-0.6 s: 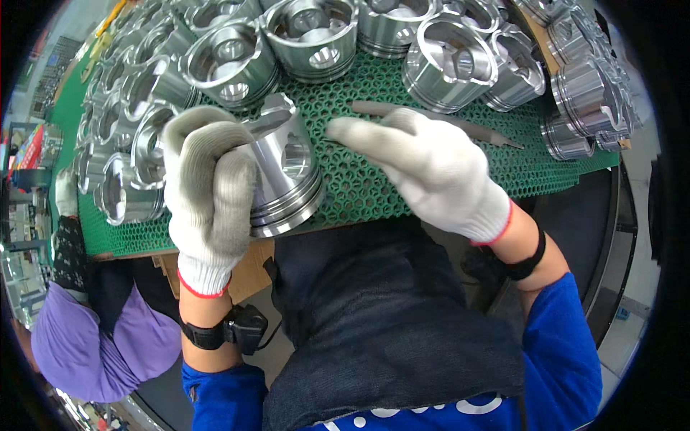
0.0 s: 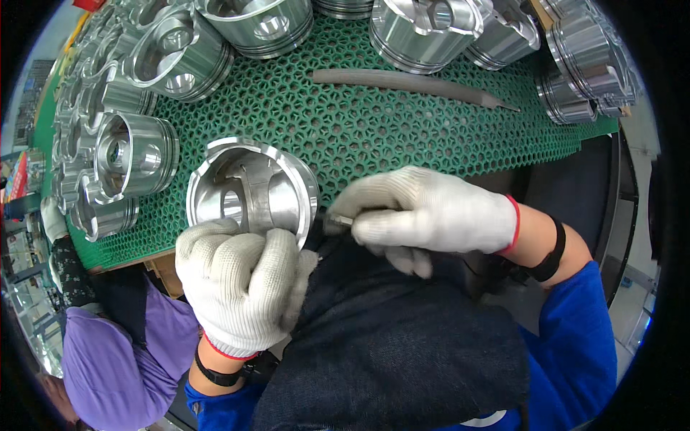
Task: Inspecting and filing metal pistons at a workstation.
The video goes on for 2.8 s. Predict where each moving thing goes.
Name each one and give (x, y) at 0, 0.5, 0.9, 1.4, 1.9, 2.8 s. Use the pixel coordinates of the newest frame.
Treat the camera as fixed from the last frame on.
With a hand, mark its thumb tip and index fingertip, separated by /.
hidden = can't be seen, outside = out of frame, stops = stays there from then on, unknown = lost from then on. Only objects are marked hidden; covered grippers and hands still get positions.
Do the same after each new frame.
shiny metal piston: (253, 196) (232, 164) (241, 148) (258, 164) (278, 164) (305, 173)
small metal deburring tool: (342, 220) (446, 190) (414, 187) (370, 183) (457, 134) (322, 192)
left hand: (306, 263)/(290, 238) (330, 270)/(308, 234) (238, 174)/(222, 155) (311, 235)/(301, 210) (250, 174)/(245, 120) (280, 167)/(280, 112)
right hand: (358, 239)/(341, 231) (439, 145)/(389, 133) (349, 130)/(309, 100) (369, 157)/(345, 190) (447, 119)/(440, 133) (334, 202)/(355, 187)

